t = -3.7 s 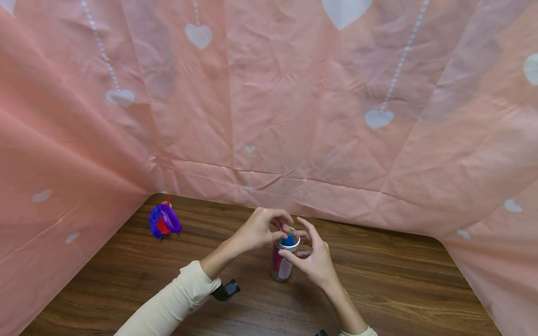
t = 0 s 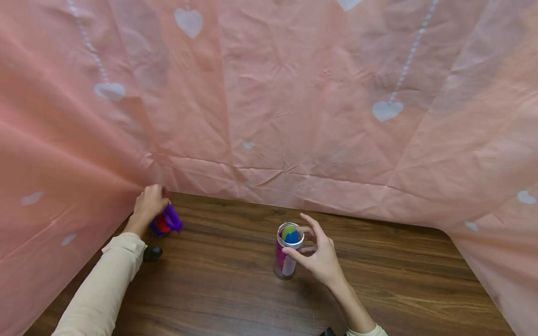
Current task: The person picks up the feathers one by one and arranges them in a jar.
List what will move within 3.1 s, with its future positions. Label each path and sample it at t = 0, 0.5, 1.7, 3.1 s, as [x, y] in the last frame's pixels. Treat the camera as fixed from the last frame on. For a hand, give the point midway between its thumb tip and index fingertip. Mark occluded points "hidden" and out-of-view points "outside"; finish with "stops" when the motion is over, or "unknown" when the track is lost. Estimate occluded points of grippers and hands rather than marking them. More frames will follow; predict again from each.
left hand: [171, 199] [174, 197] [176, 202] [163, 170]

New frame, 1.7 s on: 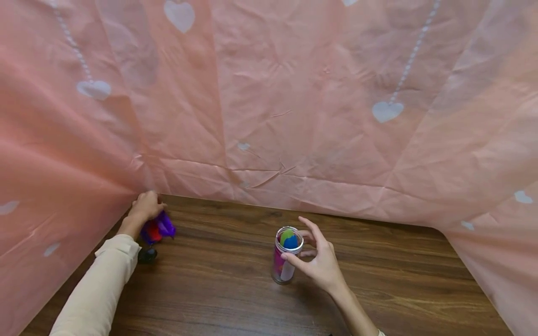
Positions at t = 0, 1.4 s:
left hand: [168, 206] [153, 173]

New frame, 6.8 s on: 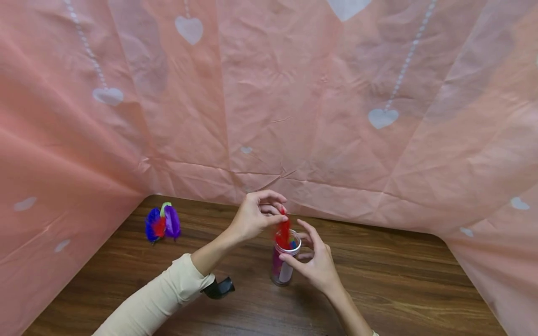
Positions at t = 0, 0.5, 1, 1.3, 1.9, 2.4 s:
fluffy red feather: [283, 235] [284, 243] [281, 253] [279, 257] stops
left hand: [291, 211] [296, 223] [297, 232] [297, 234] [288, 227] [269, 220]

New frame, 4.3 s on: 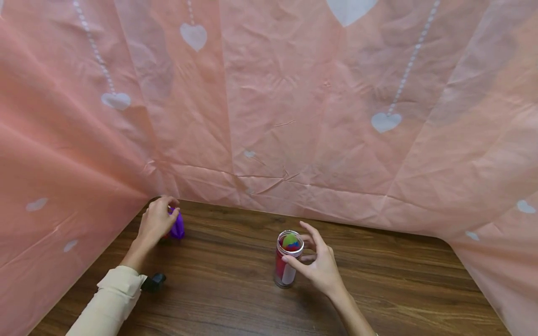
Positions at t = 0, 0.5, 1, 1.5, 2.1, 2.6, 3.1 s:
slender red feather: [165, 230] [165, 230] [165, 230] [165, 229] [167, 231] [163, 229] [162, 219]
left hand: [183, 207] [173, 211] [171, 220] [171, 225] [170, 227] [167, 222] [165, 212]

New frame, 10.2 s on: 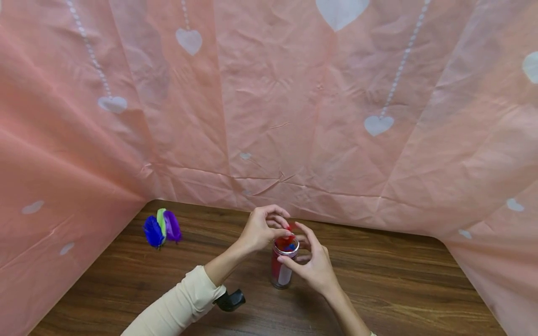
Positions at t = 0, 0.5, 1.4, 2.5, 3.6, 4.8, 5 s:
left hand: [296, 226] [298, 231] [300, 230] [253, 220] [191, 206] [171, 197] [172, 198]

